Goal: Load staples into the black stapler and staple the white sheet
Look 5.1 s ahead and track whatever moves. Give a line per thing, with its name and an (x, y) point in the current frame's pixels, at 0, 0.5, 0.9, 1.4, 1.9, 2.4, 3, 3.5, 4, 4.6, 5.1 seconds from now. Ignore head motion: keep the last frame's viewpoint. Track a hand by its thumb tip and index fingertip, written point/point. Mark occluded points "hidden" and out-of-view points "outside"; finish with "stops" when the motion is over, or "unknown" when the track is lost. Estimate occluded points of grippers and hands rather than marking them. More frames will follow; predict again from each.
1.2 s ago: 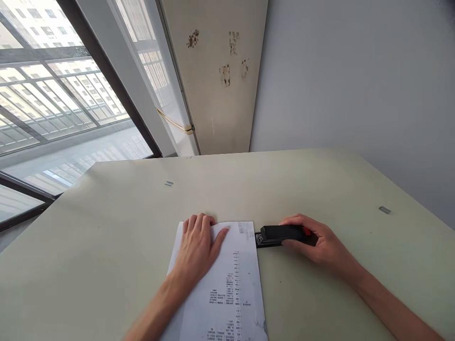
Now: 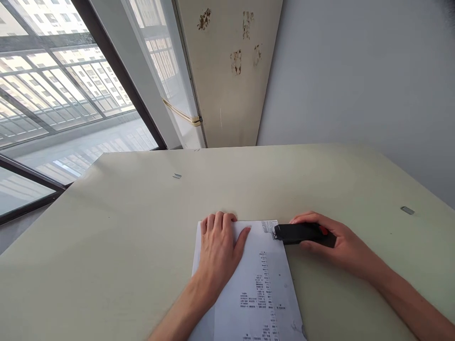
black stapler with orange button: (304, 234) (288, 235) (281, 237) (312, 233) (315, 230) (315, 230) (296, 236) stops
white printed sheet: (245, 287) (246, 289) (246, 290) (247, 290) (247, 288) (247, 287) (230, 277) (227, 272) (230, 273) (260, 265) (352, 244)
left hand: (245, 228)/(239, 225) (246, 228)/(239, 225) (246, 229)/(240, 226) (246, 228)/(240, 225) (246, 229)/(239, 224) (242, 228)/(235, 222) (224, 219)/(218, 219) (212, 215)/(210, 219) (208, 216)/(207, 221) (196, 215)/(188, 205) (214, 218)/(211, 208)
right hand: (298, 237)/(295, 230) (269, 205)/(262, 202) (260, 206)/(257, 204) (258, 207)/(254, 206) (257, 210)/(255, 203) (254, 208)/(253, 203) (268, 199)/(267, 216) (268, 213)/(261, 218) (257, 230)/(263, 233) (294, 213)/(292, 223) (358, 203)/(360, 191)

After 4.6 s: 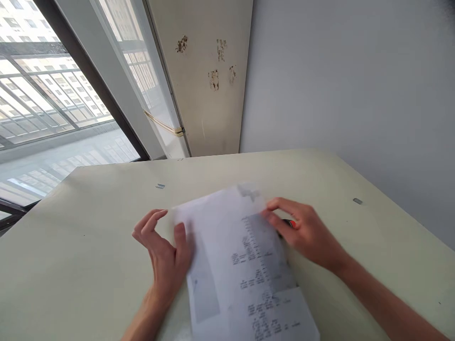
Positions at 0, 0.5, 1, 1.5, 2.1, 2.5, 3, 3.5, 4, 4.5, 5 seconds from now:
black stapler with orange button: (286, 226) (286, 226) (286, 226) (286, 226) (258, 225) (258, 223) (257, 223) (255, 223) (255, 224) (258, 231) (258, 231)
white printed sheet: (238, 263) (321, 237) (333, 235) stops
left hand: (179, 224)/(171, 214) (197, 225)/(194, 216) (205, 225)/(202, 218) (210, 228)/(208, 221) (220, 238)/(222, 231) (222, 236)/(223, 228) (188, 217)/(201, 216) (181, 216)/(199, 216) (191, 214)/(208, 216) (232, 240)/(236, 234) (207, 220)/(214, 222)
right hand: (265, 212)/(265, 222) (321, 201)/(323, 190) (321, 221)/(316, 205) (295, 235)/(286, 218) (281, 213)/(266, 211) (281, 214)/(267, 211) (280, 215)/(269, 212) (277, 214)/(267, 214) (267, 232)/(261, 224) (266, 237)/(260, 231) (267, 237)/(261, 230)

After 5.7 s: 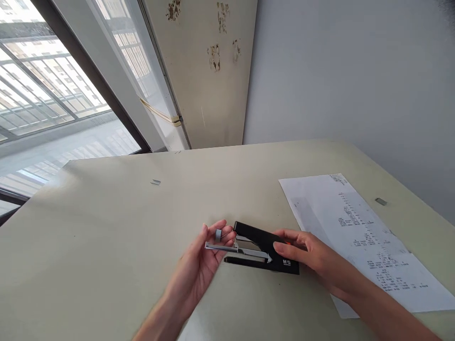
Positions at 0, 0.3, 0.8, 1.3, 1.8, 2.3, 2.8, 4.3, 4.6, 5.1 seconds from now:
black stapler with orange button: (262, 249) (261, 238) (263, 232) (260, 231) (260, 231) (260, 231) (260, 231) (260, 231) (262, 230) (251, 233)
silver strip of staples: (218, 234) (210, 229) (199, 229) (251, 268) (250, 271) (255, 278) (304, 202) (331, 201) stops
left hand: (210, 224)/(224, 223) (197, 222)/(214, 217) (183, 226)/(201, 216) (230, 244)/(265, 253) (238, 248)/(270, 261) (241, 250)/(273, 264) (236, 246)/(269, 265) (221, 245)/(211, 219) (227, 248)/(220, 220) (230, 248)/(221, 222)
right hand: (270, 246)/(263, 246) (275, 240)/(270, 233) (276, 244)/(272, 231) (272, 259)/(269, 243) (267, 267)/(262, 272) (259, 277)/(253, 274) (316, 212)/(304, 206) (285, 248)/(281, 230) (281, 245)/(275, 231) (278, 248)/(266, 225)

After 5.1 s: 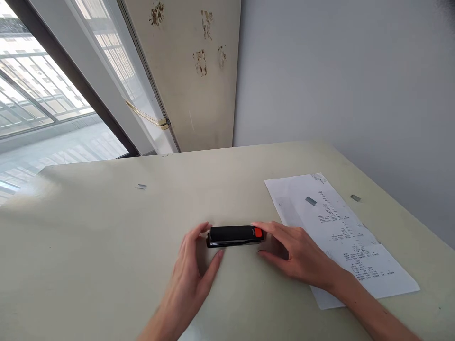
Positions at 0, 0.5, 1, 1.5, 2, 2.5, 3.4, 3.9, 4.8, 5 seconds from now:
black stapler with orange button: (235, 236) (201, 224) (144, 196) (137, 193) stops
left hand: (217, 252)/(207, 226) (196, 231)/(184, 215) (147, 204)/(124, 195) (152, 207)/(127, 189) (233, 259)/(245, 238) (230, 256)/(241, 239) stops
right hand: (263, 249)/(251, 227) (262, 254)/(247, 225) (260, 252)/(246, 226) (260, 251)/(246, 230) (258, 245)/(245, 238) (259, 246)/(247, 241) (259, 245)/(247, 241) (259, 245)/(247, 241) (262, 241)/(251, 242) (272, 223)/(266, 226)

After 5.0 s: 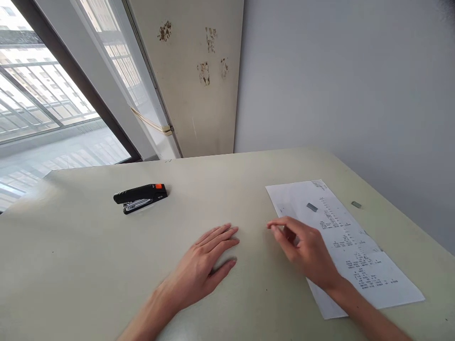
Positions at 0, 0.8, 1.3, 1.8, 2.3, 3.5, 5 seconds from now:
black stapler with orange button: (141, 197) (141, 197) (141, 197) (141, 197) (141, 197) (141, 197) (158, 196)
white printed sheet: (333, 244) (276, 255) (246, 266) (192, 280) (141, 294) stops
silver strip of staples: (312, 207) (262, 215) (236, 223) (191, 239) (147, 254) stops
left hand: (232, 262)/(242, 245) (241, 282)/(248, 241) (201, 291)/(212, 261) unknown
right hand: (274, 229)/(269, 232) (263, 251)/(256, 255) (283, 220)/(278, 223) (269, 234)/(266, 240) (265, 238)/(264, 244) (264, 241)/(262, 248) (263, 241)/(260, 250)

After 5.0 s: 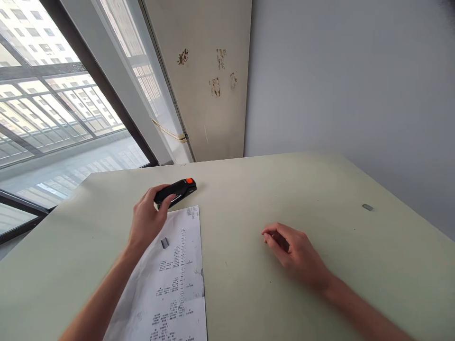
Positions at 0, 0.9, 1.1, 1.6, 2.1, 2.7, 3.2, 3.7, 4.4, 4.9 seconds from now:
black stapler with orange button: (176, 192) (266, 239) (263, 239) (264, 241) (263, 241) (263, 250) (269, 242) (273, 238) stops
silver strip of staples: (165, 242) (165, 242) (165, 242) (165, 242) (165, 242) (165, 242) (165, 242) (165, 242) (183, 238) (196, 234)
left hand: (173, 195)/(170, 188) (263, 243)/(262, 233) (253, 249)/(249, 227) (237, 255)/(238, 235) (239, 255)/(240, 236) (241, 257)/(242, 255) (233, 249)/(234, 250) (223, 242)/(221, 229) (204, 232)/(186, 213) (202, 231)/(193, 225)
right hand: (267, 235)/(264, 244) (285, 217)/(276, 219) (286, 218)/(275, 221) (285, 220)/(273, 224) (285, 221)/(272, 226) (260, 256)/(260, 249) (268, 245)/(268, 241) (272, 241)/(271, 236) stops

